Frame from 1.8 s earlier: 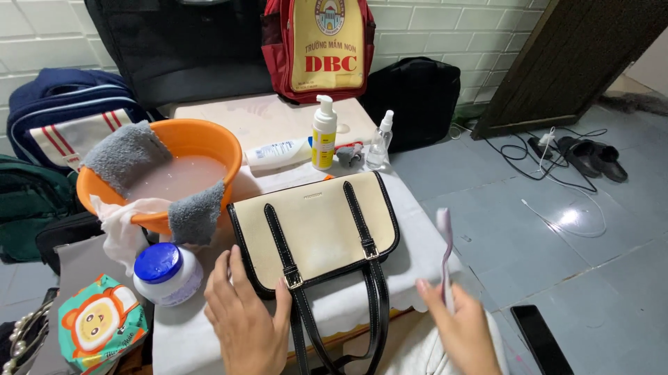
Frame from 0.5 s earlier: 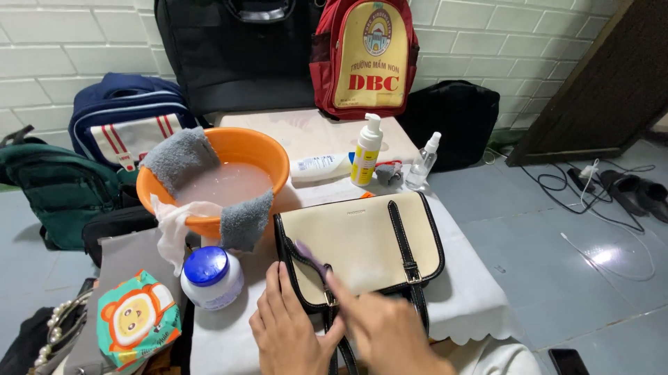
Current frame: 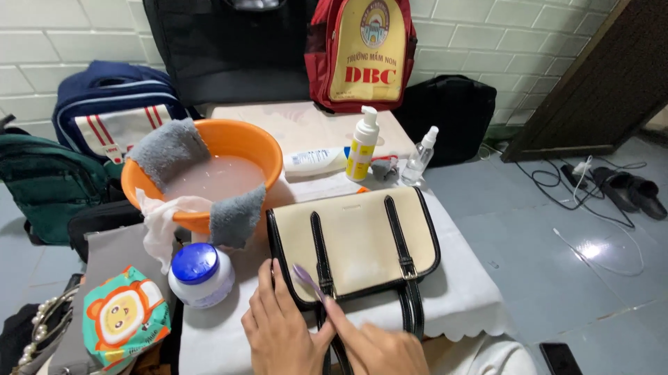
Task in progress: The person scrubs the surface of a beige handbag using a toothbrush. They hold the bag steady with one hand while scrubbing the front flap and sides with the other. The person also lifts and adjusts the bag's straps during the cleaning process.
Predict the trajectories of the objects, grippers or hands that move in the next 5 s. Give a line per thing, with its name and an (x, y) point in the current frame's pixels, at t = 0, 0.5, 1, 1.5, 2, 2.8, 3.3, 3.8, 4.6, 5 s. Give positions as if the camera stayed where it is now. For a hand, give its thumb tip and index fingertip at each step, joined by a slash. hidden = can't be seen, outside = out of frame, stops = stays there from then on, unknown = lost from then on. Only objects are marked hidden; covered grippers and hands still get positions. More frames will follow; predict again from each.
purple and white toothbrush: (322, 296) (301, 264) (292, 222) (321, 295) (381, 307) (345, 277) (341, 287) (319, 216) (303, 262) (314, 220)
left hand: (332, 310)/(274, 266) (315, 307)/(276, 267) (334, 313)/(275, 266) (330, 312)/(274, 268) (331, 313)/(275, 267) (329, 309)/(276, 268) (329, 313)/(278, 269) (329, 314)/(280, 270) (303, 300)/(282, 274) (331, 316)/(281, 272)
right hand: (349, 338)/(332, 300) (316, 315)/(311, 262) (311, 263)/(301, 224) (342, 344)/(331, 303) (399, 355)/(390, 321) (360, 313)/(351, 272) (355, 328)/(350, 288) (330, 244)/(325, 222) (319, 318)/(314, 267) (326, 265)/(323, 225)

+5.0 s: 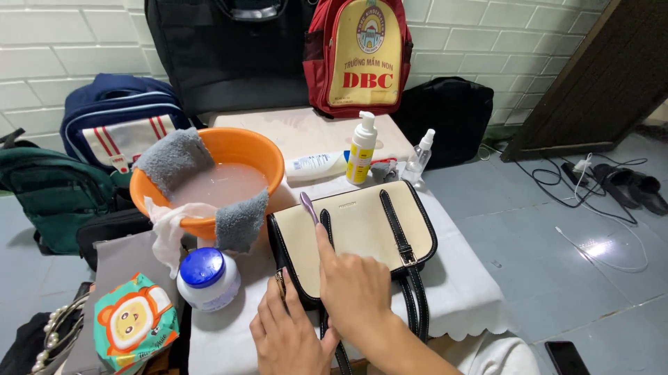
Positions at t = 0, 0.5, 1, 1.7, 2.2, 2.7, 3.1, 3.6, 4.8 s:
purple and white toothbrush: (317, 224) (323, 270) (326, 319) (331, 320) (322, 238) (323, 225) (372, 247) (396, 215) (354, 218)
beige handbag with black straps: (353, 239) (348, 239) (351, 248) (362, 246) (360, 243) (357, 244) (358, 251) (356, 244) (359, 241)
left hand: (333, 320)/(284, 275) (331, 313)/(281, 272) (327, 312)/(286, 279) (343, 321)/(281, 254) (339, 314)/(282, 246) (341, 321)/(271, 246) (379, 220)/(361, 164) (339, 215)/(327, 200) (303, 203)/(294, 213)
right hand: (329, 268)/(326, 228) (339, 306)/(336, 268) (319, 309)/(305, 285) (335, 351)/(339, 325) (330, 290)/(329, 249) (332, 264)/(329, 232) (374, 266)/(369, 242) (404, 233)/(400, 222) (363, 246)/(354, 218)

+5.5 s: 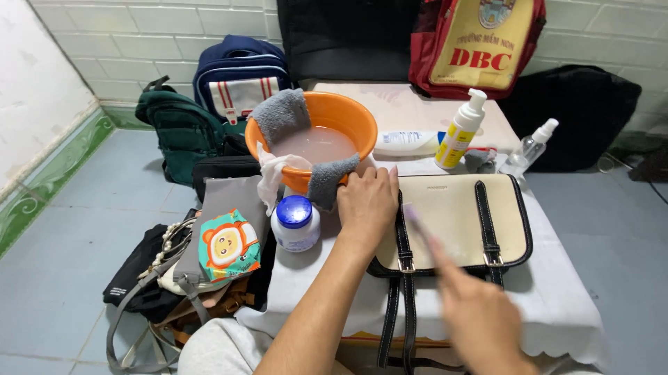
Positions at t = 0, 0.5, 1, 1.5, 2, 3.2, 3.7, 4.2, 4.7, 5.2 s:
purple and white toothbrush: (429, 241) (468, 245) (418, 259) (435, 241) (465, 231) (437, 242) (464, 222) (463, 215) (441, 236) (426, 251)
left hand: (394, 169)/(377, 183) (395, 172)/(380, 184) (405, 170)/(385, 190) stops
right hand: (447, 278)/(437, 236) (466, 282)/(474, 244) (431, 298)/(435, 256) (438, 275)/(441, 238) (465, 266)/(469, 236) (447, 268)/(449, 242) (467, 252)/(470, 229) (461, 246)/(467, 221) (448, 274)/(455, 234) (437, 281)/(441, 249)

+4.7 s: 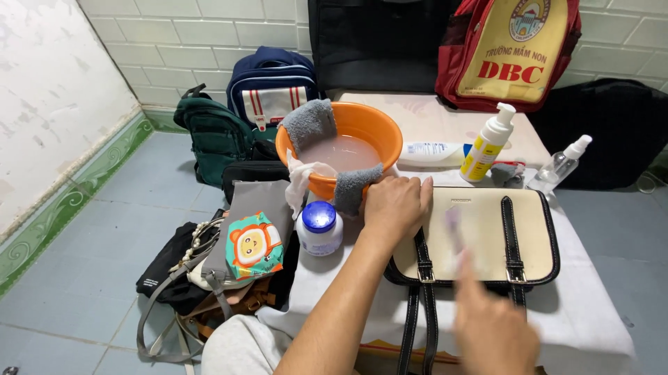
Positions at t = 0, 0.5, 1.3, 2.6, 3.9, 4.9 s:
purple and white toothbrush: (460, 249) (444, 264) (457, 258) (504, 242) (453, 263) (510, 238)
left hand: (426, 180)/(407, 198) (426, 181)/(406, 198) (429, 182)/(408, 198) (456, 214)/(452, 185) (453, 197)/(447, 191) (452, 195)/(450, 187)
right hand: (467, 288)/(475, 248) (455, 294)/(459, 263) (466, 292)/(469, 260) (504, 277)/(511, 245) (466, 291)/(471, 254) (510, 262)/(509, 237)

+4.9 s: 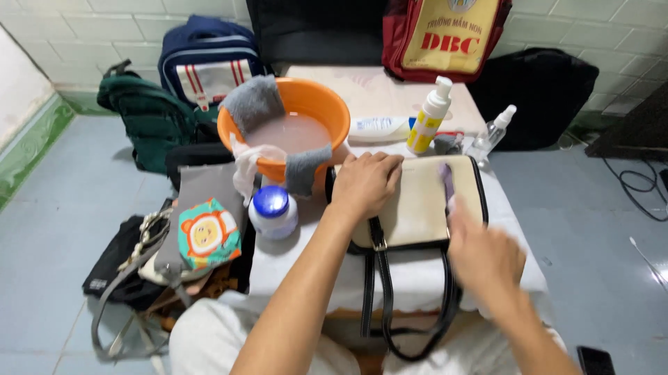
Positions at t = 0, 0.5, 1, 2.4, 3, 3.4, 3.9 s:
purple and white toothbrush: (451, 202) (462, 179) (422, 198) (455, 198) (461, 251) (475, 254) (471, 253)
left hand: (400, 167)/(398, 159) (401, 160)/(398, 156) (408, 153)/(393, 166) stops
right hand: (451, 223)/(451, 201) (456, 204)/(458, 188) (426, 224)/(432, 201) (460, 218)/(463, 193) (478, 276)/(474, 248) (489, 287)/(490, 256) (481, 285)/(485, 256)

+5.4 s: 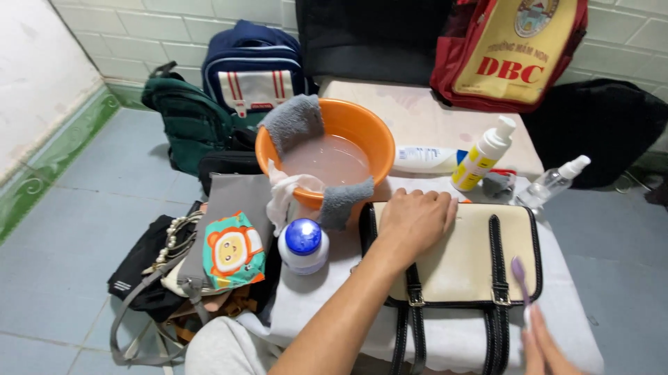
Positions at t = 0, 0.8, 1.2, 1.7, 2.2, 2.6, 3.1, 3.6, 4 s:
purple and white toothbrush: (527, 302) (530, 241) (521, 320) (533, 321) (541, 247) (522, 347) (509, 306) (510, 298) (517, 259)
right hand: (529, 339)/(534, 314) (533, 274)/(537, 256) (520, 352)/(529, 325) (537, 350)/(537, 336) (543, 278)/(547, 266) outside/(527, 348) (509, 347)/(513, 321) (506, 336)/(513, 311) (516, 295)/(517, 278)

